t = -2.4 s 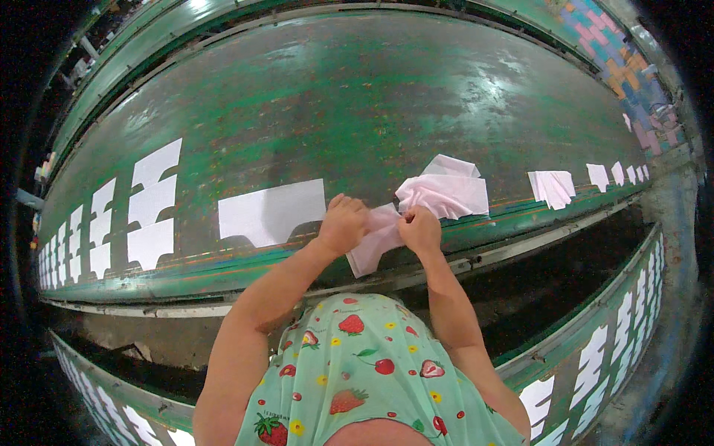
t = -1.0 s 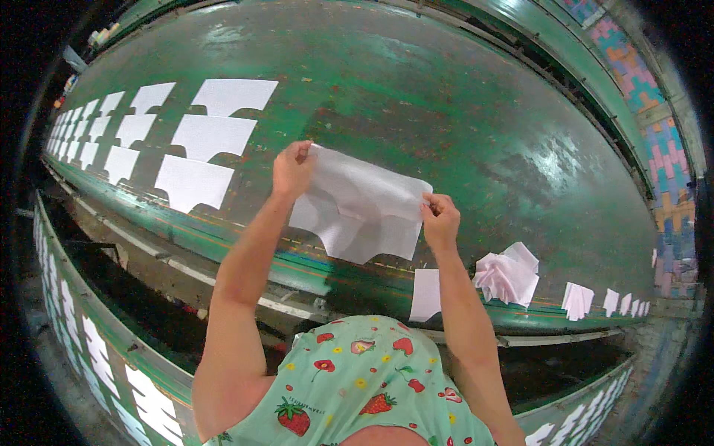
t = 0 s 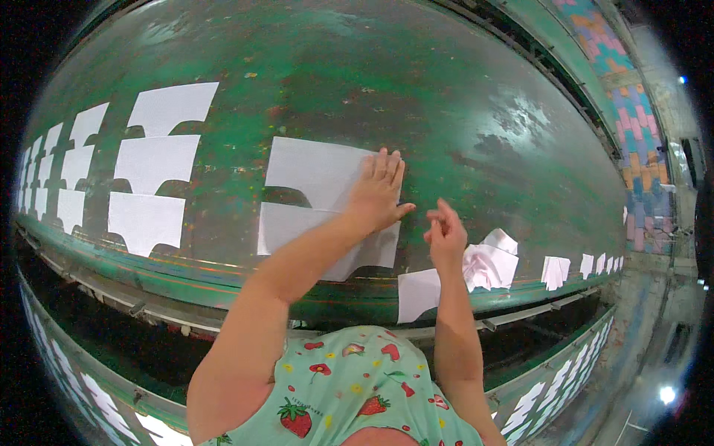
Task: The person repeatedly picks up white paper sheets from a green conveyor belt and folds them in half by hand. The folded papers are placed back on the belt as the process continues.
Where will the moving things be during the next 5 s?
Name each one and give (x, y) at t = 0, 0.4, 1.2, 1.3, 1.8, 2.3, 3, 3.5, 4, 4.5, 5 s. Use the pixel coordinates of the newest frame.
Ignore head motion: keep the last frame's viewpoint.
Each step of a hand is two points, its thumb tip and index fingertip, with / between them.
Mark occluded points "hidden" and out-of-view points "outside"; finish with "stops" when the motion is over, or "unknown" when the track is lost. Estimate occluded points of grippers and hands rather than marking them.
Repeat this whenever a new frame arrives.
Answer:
white cut fabric piece: (418, 294) (429, 295) (460, 311) (456, 300) (370, 224) (345, 123) (350, 113) stops
crumpled bunch of pinkish-white fabric pieces: (491, 262) (491, 262) (491, 262) (491, 262) (491, 262) (491, 262) (491, 262) (491, 262) (491, 262) (492, 257) (480, 253)
left hand: (408, 207)/(399, 161) (408, 290)/(420, 279) (402, 290)/(400, 282) (384, 284)/(381, 280) (292, 192)/(292, 185) (280, 94)/(279, 84) (347, 126)/(331, 85) (414, 167)/(410, 129) (397, 213)/(388, 172) (407, 198)/(395, 159) (446, 245)/(439, 234)
right hand: (432, 223)/(436, 203) (442, 273)/(447, 273) (488, 277)/(491, 277) (491, 268)/(494, 269) (429, 219)/(428, 215) (401, 141)/(403, 120) (406, 129)/(407, 109) (420, 140)/(418, 131) (390, 171)/(394, 168) (461, 269)/(463, 264) (504, 274)/(506, 269)

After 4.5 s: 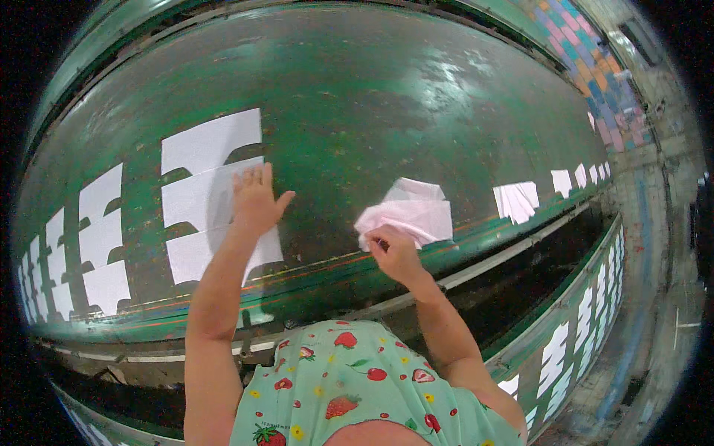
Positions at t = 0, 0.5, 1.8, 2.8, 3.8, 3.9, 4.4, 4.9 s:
crumpled bunch of pinkish-white fabric pieces: (407, 215) (401, 217) (395, 213) (452, 204) (494, 183) (492, 183) (505, 183) (507, 185)
left hand: (289, 193)/(265, 163) (352, 223)/(340, 214) (372, 239)/(357, 219) (375, 236)/(364, 219) (495, 208)/(490, 187) (494, 206)/(489, 185) (497, 196)/(491, 174) (453, 228)/(455, 217)
right hand: (370, 241)/(370, 235) (444, 228)/(444, 223) (420, 183)/(422, 173) (485, 189)/(485, 175) (506, 165)/(508, 166) (506, 166)/(507, 167) (521, 175)/(522, 174) (537, 237)/(535, 233)

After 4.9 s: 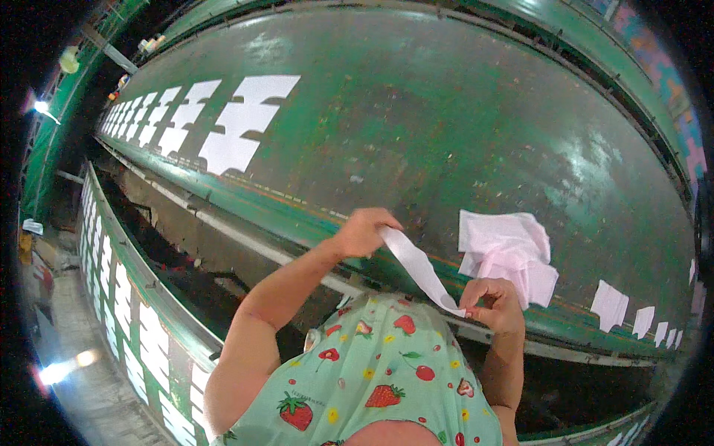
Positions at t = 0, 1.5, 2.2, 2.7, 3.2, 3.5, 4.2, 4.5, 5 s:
white cut fabric piece: (418, 268) (352, 195) (343, 184) (354, 189) stops
left hand: (388, 240)/(397, 230) (320, 169)/(316, 166) (372, 240)/(377, 198) (372, 251)/(383, 209) (395, 228)/(400, 186) (457, 262)/(467, 220) (472, 267)/(482, 239) (492, 259)/(496, 221) (411, 207)/(419, 200)
right hand: (465, 314)/(470, 309) (426, 217)/(432, 202) (398, 207)/(405, 195) (449, 245)/(450, 235) (538, 256)/(543, 249) (539, 237)/(545, 234) (543, 243)/(546, 246) (539, 233)/(538, 237) (440, 252)/(445, 242)

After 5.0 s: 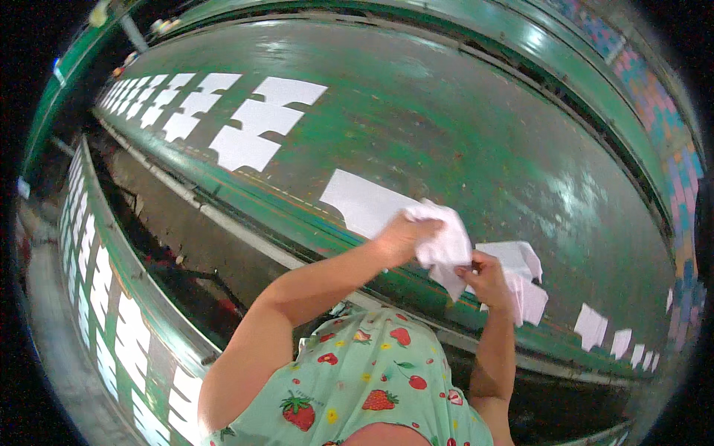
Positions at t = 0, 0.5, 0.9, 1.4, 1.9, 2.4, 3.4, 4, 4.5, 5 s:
white cut fabric piece: (443, 242) (359, 239) (358, 218) (379, 195) (393, 170) (402, 170) (395, 166) stops
white cut fabric piece: hidden hidden hidden hidden hidden hidden (500, 248) (422, 207) (402, 148) (412, 132)
left hand: (437, 227)/(442, 221) (319, 203)/(322, 201) (372, 237)/(388, 225) (344, 170)/(344, 171) (355, 141)/(351, 139) (382, 170)/(372, 139) (479, 237)/(492, 204) (408, 190)/(409, 188) (373, 130)/(369, 130) (375, 112)/(372, 111)
right hand: (454, 270)/(457, 261) (412, 258)/(412, 260) (382, 256)/(385, 254) (436, 220)/(436, 216) (450, 188)/(448, 187) (449, 183)/(448, 185) (515, 247)/(519, 250) (442, 248)/(440, 237) (434, 173)/(441, 175) (459, 145)/(458, 151)

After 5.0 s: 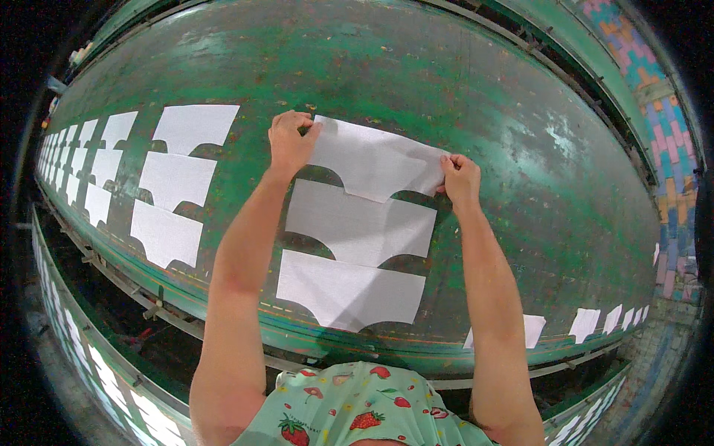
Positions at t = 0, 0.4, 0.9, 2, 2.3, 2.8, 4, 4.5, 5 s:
stack of pinkish-white fabric pieces: (532, 330) (532, 330) (532, 330) (532, 330) (500, 331) (503, 331) (562, 348) (558, 327) (569, 341)
left hand: (316, 126)/(310, 125) (327, 130)/(311, 109) (453, 211)/(461, 170) (383, 300)/(395, 276) (453, 354)/(462, 343) (465, 341)/(466, 318) (550, 340)/(546, 337) (548, 313)/(549, 302) (577, 351)/(580, 339)
right hand: (442, 156)/(440, 163) (442, 149)/(443, 160) (472, 201)/(481, 193) (468, 341)/(473, 336) (521, 323)/(529, 317) (527, 313)/(530, 309) (590, 341)/(590, 338) (586, 327)/(587, 326) (595, 347)/(604, 335)

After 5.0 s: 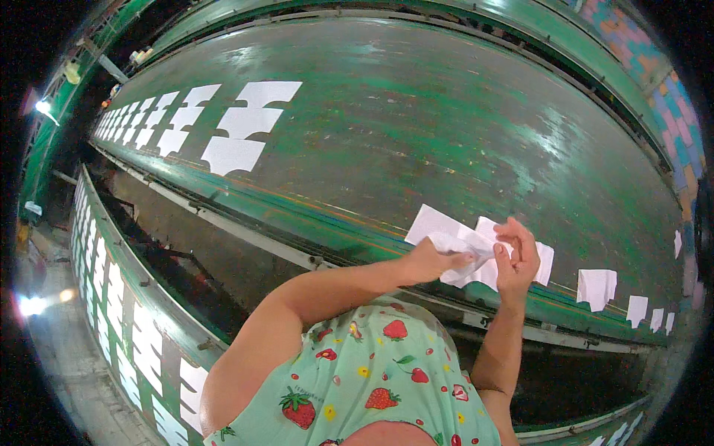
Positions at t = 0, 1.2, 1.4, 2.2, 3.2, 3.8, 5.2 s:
white cut fabric piece: (466, 252) (345, 187) stops
white cut fabric piece: hidden hidden hidden hidden hidden (490, 261) (409, 246)
left hand: (467, 263)/(472, 246) (310, 163)/(306, 161) (314, 161)/(310, 160) (312, 160)/(309, 157) (419, 232)/(425, 193) (458, 275)/(466, 242) (366, 229)/(369, 223)
right hand: (490, 247)/(501, 222) (409, 197)/(414, 200) (412, 197)/(415, 200) (413, 197)/(417, 202) (493, 252)/(500, 254) (520, 265)/(523, 269) (473, 261)/(478, 255)

